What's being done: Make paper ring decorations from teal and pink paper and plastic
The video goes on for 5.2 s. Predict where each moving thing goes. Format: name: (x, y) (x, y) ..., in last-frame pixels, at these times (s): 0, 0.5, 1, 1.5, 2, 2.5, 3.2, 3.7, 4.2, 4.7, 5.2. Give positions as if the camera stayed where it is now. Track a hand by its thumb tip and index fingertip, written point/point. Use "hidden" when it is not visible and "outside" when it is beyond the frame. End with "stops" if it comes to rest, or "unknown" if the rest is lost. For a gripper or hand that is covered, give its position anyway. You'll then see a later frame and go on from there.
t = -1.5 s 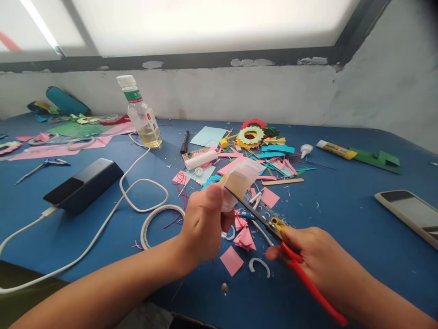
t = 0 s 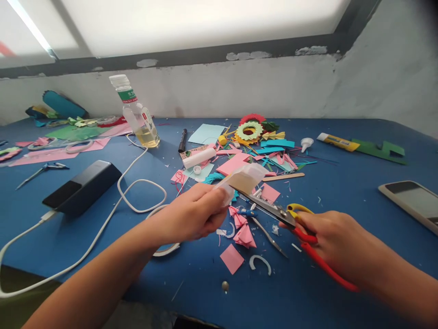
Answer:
red and yellow scissors: (289, 220) (285, 221) (289, 226) (293, 231) (306, 236) (291, 217) (285, 221) (281, 226) (280, 230) (290, 224) (292, 225)
translucent plastic container with round base: (235, 185) (236, 189) (240, 199) (237, 223) (239, 246) (234, 186) (232, 186) (237, 195) (234, 195) (229, 204) (227, 211)
left hand: (230, 190)/(204, 227) (232, 197)/(200, 227) (233, 209)/(204, 229) (238, 226)/(196, 236) (233, 258)/(193, 258) (230, 176)/(230, 217) (246, 197)/(232, 210) (254, 205)/(237, 215) (252, 204)/(233, 229) (253, 209)/(234, 246) (240, 204)/(228, 250)
right hand: (290, 223)/(298, 238) (269, 236)/(298, 238) unknown

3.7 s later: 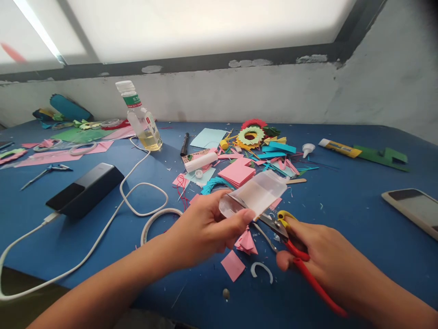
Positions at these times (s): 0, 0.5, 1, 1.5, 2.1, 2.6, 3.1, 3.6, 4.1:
red and yellow scissors: (283, 233) (283, 237) (293, 231) (294, 232) (282, 210) (278, 206) stops
translucent plastic container with round base: (240, 201) (237, 201) (231, 210) (230, 217) (240, 212) (248, 230) (261, 249) (264, 247) (264, 239)
left hand: (256, 212)/(240, 221) (255, 211)/(235, 236) (256, 216)/(236, 254) (244, 211)/(231, 258) (264, 238)/(263, 221) (270, 251)/(271, 237) (278, 266)/(275, 282) (280, 262)/(282, 282) (270, 243)/(318, 278)
right hand: (264, 248)/(287, 249) (270, 249)/(290, 264) (285, 242)/(304, 261) (289, 236)/(294, 256) (283, 220)/(287, 210) (291, 223)/(285, 217) (277, 249)/(266, 242) (280, 242)/(267, 238) (291, 250)/(263, 246)

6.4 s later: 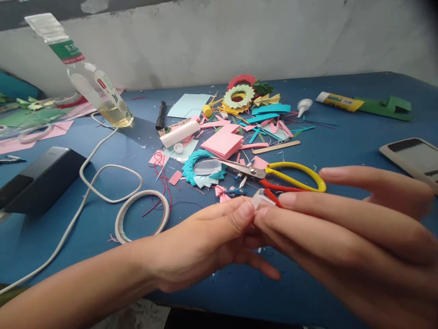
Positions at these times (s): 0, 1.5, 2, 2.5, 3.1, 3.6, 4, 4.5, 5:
translucent plastic container with round base: (258, 207) (266, 216) (262, 209) (269, 219) (270, 226) (263, 207) stops
left hand: (249, 206)/(318, 228) (260, 206)/(323, 242) (266, 206)/(317, 241) (259, 203)/(325, 243) (269, 211)/(311, 243) (253, 195)/(315, 214) (252, 183)/(304, 213) (259, 201)/(294, 195) (257, 203)/(293, 194)

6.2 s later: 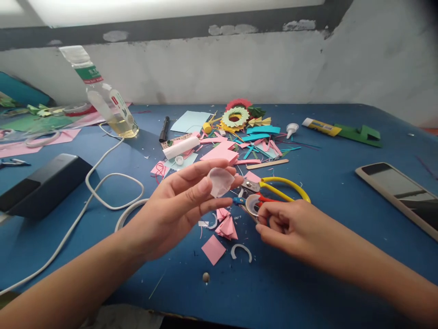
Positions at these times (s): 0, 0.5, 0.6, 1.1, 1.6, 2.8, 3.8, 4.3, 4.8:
translucent plastic container with round base: (220, 182) (230, 196) (234, 202) (240, 209) (241, 215) (256, 238) (246, 223) (247, 218) (246, 215)
blue and silver drawing compass: (245, 206) hidden hidden hidden hidden (351, 217) hidden hidden hidden
left hand: (216, 177)/(229, 162) (235, 219)/(230, 181) (240, 229)/(239, 187) (248, 234)/(240, 199) (250, 235)/(244, 203) (255, 261)/(280, 223) (254, 250)/(259, 206) (253, 248)/(259, 203) (251, 241)/(258, 196)
right hand: (260, 228)/(271, 239) (309, 192)/(302, 200) (309, 197)/(306, 204) (277, 210)/(286, 216) (274, 213)/(281, 218) (284, 226)/(284, 245) (276, 233)/(285, 250) (279, 232)/(293, 240) (292, 223)/(304, 235)

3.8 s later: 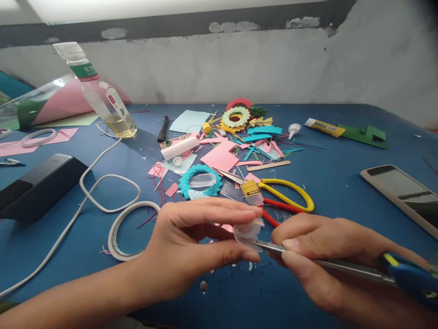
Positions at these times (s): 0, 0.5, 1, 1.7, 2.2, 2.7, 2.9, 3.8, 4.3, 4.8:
translucent plastic container with round base: (247, 234) (247, 231) (247, 226) (252, 248) (258, 242) (258, 246) (260, 248) (264, 244) (268, 251) (264, 257)
blue and silver drawing compass: hidden hidden hidden (300, 188) (268, 200) stops
left hand: (255, 264)/(261, 217) (255, 263)/(262, 215) (252, 254)/(261, 207) (255, 275)/(272, 238) (261, 270)/(279, 227) (262, 262)/(282, 239) (266, 267)/(283, 243) (269, 251)/(278, 232) (269, 259)/(275, 236) (266, 259)/(270, 240)
right hand: (279, 245)/(290, 267) (283, 245)/(300, 258) (298, 235)/(313, 251) (274, 210)/(295, 230) (291, 231)/(292, 239) (272, 255)/(266, 266) (265, 263)/(261, 266) (282, 255)/(259, 258) (271, 260)/(259, 263) (269, 248)/(261, 267)

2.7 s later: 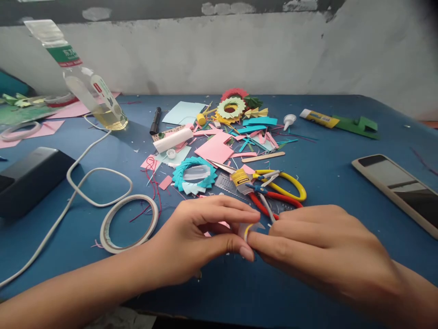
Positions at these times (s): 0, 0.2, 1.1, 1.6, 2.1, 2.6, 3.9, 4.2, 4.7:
translucent plastic container with round base: (249, 234) (251, 236) (255, 231) (259, 238) (254, 244) (250, 250) (252, 222) (256, 224) (251, 229)
left hand: (253, 249)/(273, 226) (257, 254)/(274, 229) (259, 238)/(269, 219) (259, 245)/(265, 223) (255, 244)/(260, 226) (256, 248)/(264, 232) (249, 236)/(259, 209) (254, 251)/(261, 216) (256, 251)/(261, 223)
right hand: (263, 242)/(257, 253) (256, 249)/(252, 253) (272, 241)/(250, 245) (262, 246)/(250, 250) (260, 234)/(252, 254) (257, 255)/(251, 267) (301, 219)/(291, 240) (271, 228)/(260, 234) (267, 242)/(249, 239)

